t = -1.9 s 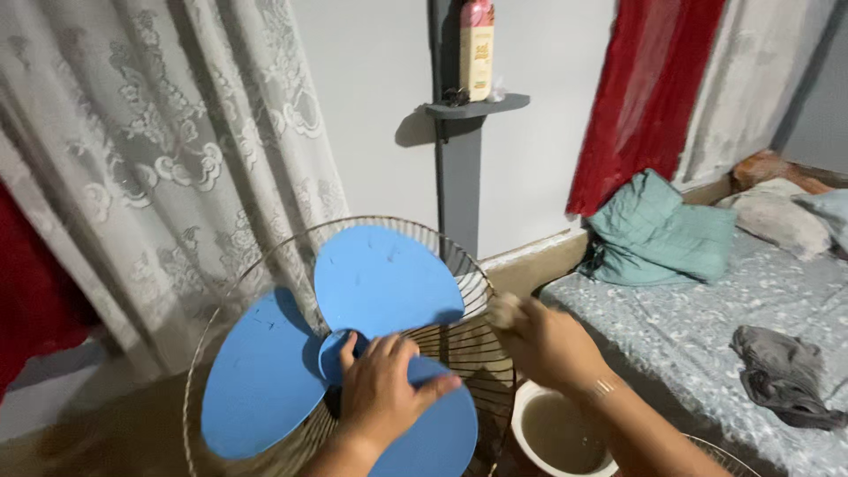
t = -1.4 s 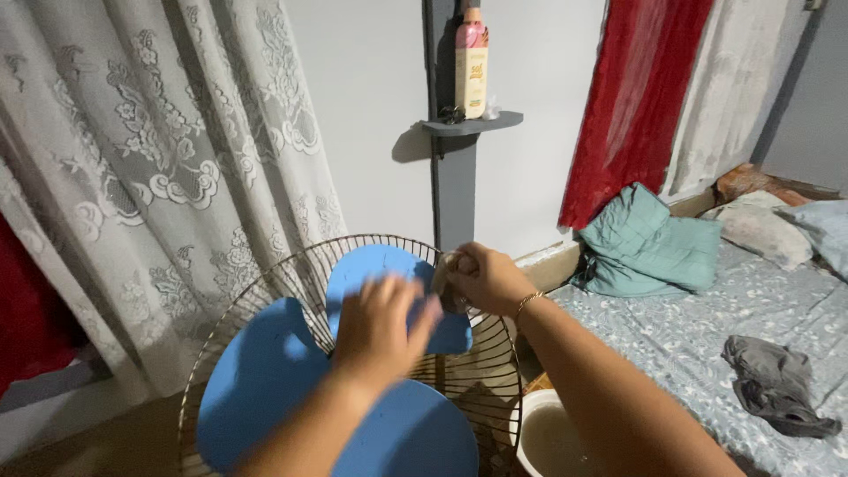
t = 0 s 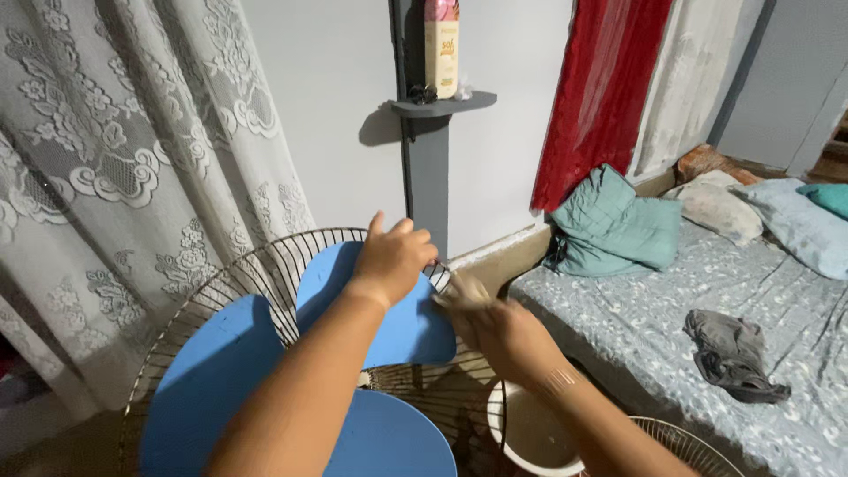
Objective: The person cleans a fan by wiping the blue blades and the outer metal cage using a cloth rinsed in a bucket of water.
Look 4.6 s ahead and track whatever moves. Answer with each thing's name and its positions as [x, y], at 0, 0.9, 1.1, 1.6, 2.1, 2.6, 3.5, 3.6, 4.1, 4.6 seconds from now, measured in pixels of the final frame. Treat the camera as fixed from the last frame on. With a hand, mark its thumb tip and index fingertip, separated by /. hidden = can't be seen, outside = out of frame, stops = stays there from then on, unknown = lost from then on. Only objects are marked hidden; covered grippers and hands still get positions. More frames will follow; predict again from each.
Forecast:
beige cleaning cloth: [462, 298] [488, 355] [466, 332] [482, 417] [484, 378] [505, 445] [487, 373] [495, 349] [485, 420] [482, 442]
standing fan with blue blades and wire cage: [315, 378] [318, 378] [319, 376] [311, 376] [314, 371] [312, 385] [350, 374] [352, 372] [342, 371] [336, 370]
left hand: [421, 253]/[426, 265] [424, 254]/[428, 264] [424, 252]/[428, 261] [423, 260]/[438, 261] [464, 298]/[469, 308] [480, 320]/[486, 286] outside outside outside outside
right hand: [473, 327]/[471, 323] [484, 348]/[500, 363] [465, 289]/[465, 278] [492, 397]/[500, 374] [492, 383]/[512, 380] [541, 430]/[534, 420] [498, 353]/[503, 335] [506, 326]/[516, 310] [481, 403]/[494, 397] [486, 451]/[497, 451]

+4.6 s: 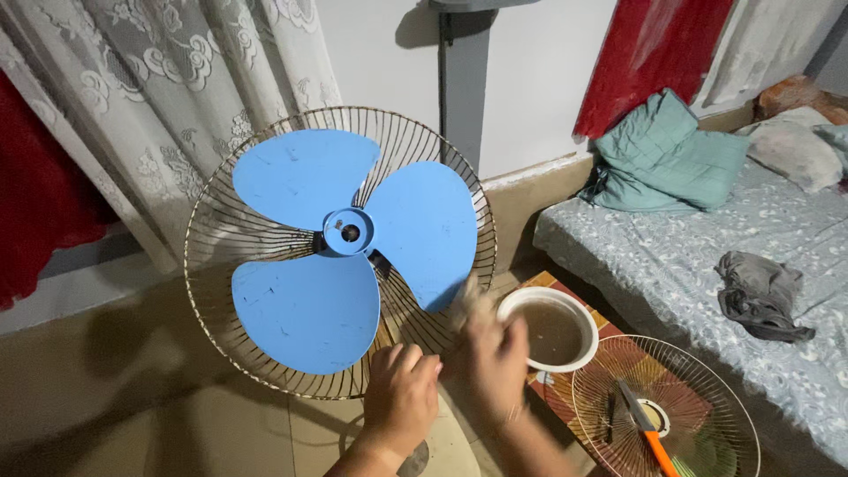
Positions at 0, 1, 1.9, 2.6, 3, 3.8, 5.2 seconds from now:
beige cleaning cloth: [469, 318] [461, 354] [403, 362] [367, 386] [213, 295] [229, 274] [245, 271]
standing fan with blue blades and wire cage: [348, 232] [360, 231] [356, 226] [365, 229] [366, 226] [347, 237] [359, 236]
left hand: [438, 367]/[436, 367] [442, 384]/[435, 351] [406, 413]/[408, 370] [363, 412]/[377, 392] [199, 315]/[200, 288] [230, 271]/[211, 239] [239, 289]/[230, 286]
right hand: [470, 324]/[481, 328] [470, 367]/[475, 360] [458, 319]/[459, 328] [420, 360]/[419, 384] [429, 358]/[430, 387] [323, 407]/[307, 390] [335, 399]/[330, 394]

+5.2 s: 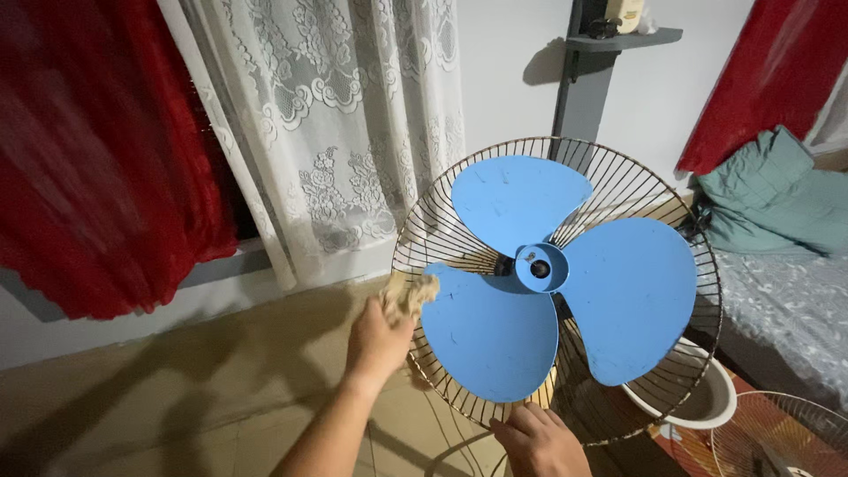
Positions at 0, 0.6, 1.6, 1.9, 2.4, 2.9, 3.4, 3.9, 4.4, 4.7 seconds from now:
beige cleaning cloth: [411, 295] [427, 209] [404, 194] [398, 214] [458, 172] [418, 186] [613, 183] [775, 253] [693, 308] [763, 292]
standing fan with blue blades and wire cage: [541, 268] [532, 279] [536, 292] [536, 285] [542, 307] [527, 285] [537, 291] [519, 277] [512, 261] [522, 257]
left hand: [409, 314]/[393, 309] [415, 207]/[415, 194] [395, 259]/[384, 233] [398, 267]/[396, 257] [392, 267]/[396, 270] [391, 267]/[394, 267] [392, 267]/[393, 267] [387, 250]/[376, 227] [453, 367]/[442, 341] [417, 354]/[398, 327]
right hand: [504, 432]/[497, 427] [495, 439]/[498, 424] [415, 169]/[421, 146] [388, 247]/[370, 235] [453, 214]/[463, 205] [406, 200]/[412, 177] [637, 160]/[644, 153] [824, 209]/[800, 207] [697, 281]/[683, 277] [801, 257]/[788, 247]

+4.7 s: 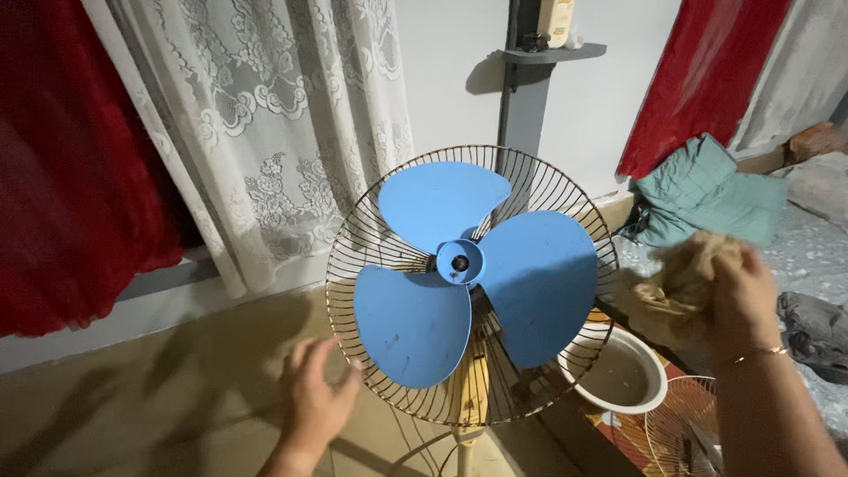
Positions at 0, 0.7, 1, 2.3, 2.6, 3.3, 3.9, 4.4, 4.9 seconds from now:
beige cleaning cloth: [678, 289] [377, 344] [400, 368] [423, 385] [434, 385] [412, 381] stops
standing fan with blue blades and wire cage: [460, 262] [457, 275] [469, 282] [472, 269] [466, 267] [463, 266] stops
left hand: [356, 363]/[336, 337] [341, 362]/[317, 330] [373, 310]/[377, 290] [435, 326]/[433, 341] [434, 328]/[430, 341] [433, 328]/[434, 336] [430, 333]/[430, 343] stops
right hand: [708, 256]/[698, 246] [392, 384]/[376, 312] [421, 389]/[398, 345] [416, 414]/[411, 355] [442, 430]/[439, 360] [417, 404]/[410, 345] [407, 409]/[411, 347] [404, 408]/[415, 368] [397, 398]/[417, 366]

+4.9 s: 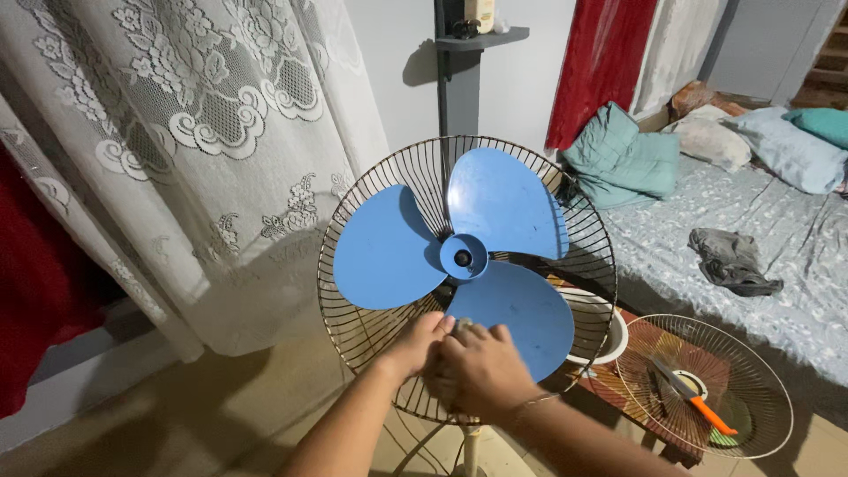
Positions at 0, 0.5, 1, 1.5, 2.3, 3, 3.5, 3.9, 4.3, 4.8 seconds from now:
beige cleaning cloth: [447, 367] [511, 349] [638, 218] [590, 260] [438, 324] [443, 320] [431, 349] [490, 335] [489, 365] [483, 368]
left hand: [451, 317]/[450, 335] [447, 320]/[443, 333] [470, 329]/[453, 315] [438, 307]/[432, 282] [445, 321]/[446, 310] [451, 313]/[455, 291] [425, 355]/[418, 358] [487, 354]/[471, 312] [478, 379]/[482, 354] [471, 381]/[474, 360]
right hand: [440, 385]/[451, 351] [539, 364]/[510, 311] [648, 214]/[677, 168] [608, 242]/[614, 195] [503, 286]/[518, 276] [504, 289]/[520, 282] [508, 287]/[525, 279] [505, 294]/[521, 289] stops

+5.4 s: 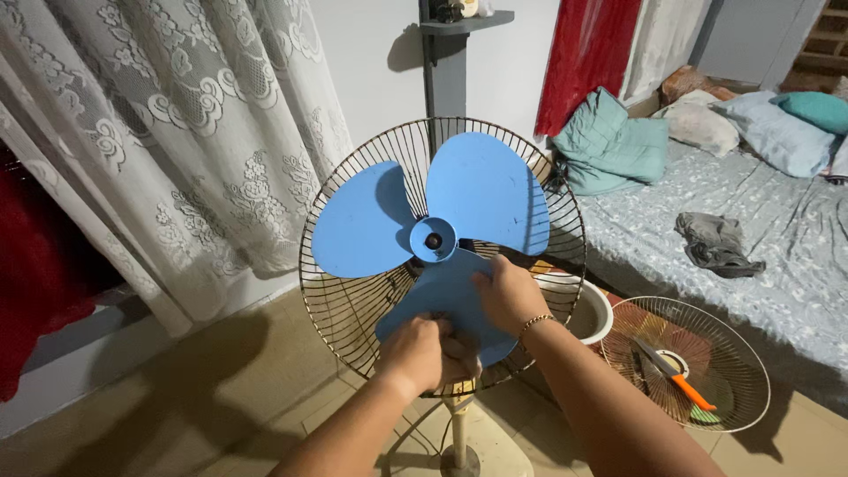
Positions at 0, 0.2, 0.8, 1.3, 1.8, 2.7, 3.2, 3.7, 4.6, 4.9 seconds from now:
beige cleaning cloth: [454, 348] [450, 348] [428, 348] [443, 304] [461, 145] [460, 214] [450, 203] [360, 233] [442, 237] [506, 155]
standing fan with blue blades and wire cage: [433, 241] [435, 241] [424, 243] [420, 244] [424, 248] [427, 249] [431, 250] [433, 259] [422, 245] [417, 248]
left hand: [446, 350]/[455, 337] [448, 358]/[452, 342] [425, 356]/[427, 329] [433, 307]/[451, 295] [443, 264]/[415, 218] [436, 268]/[418, 229] [450, 268]/[422, 226] [460, 269]/[441, 239] [427, 261]/[406, 224] [429, 263]/[410, 228]
right hand: [475, 275]/[493, 276] [473, 276]/[491, 276] [464, 292]/[479, 264] [444, 318]/[453, 292] [445, 175]/[447, 140] [444, 256]/[436, 217] [435, 148]/[425, 136] [386, 233]/[356, 236] [469, 258]/[453, 245] [523, 161]/[523, 144]

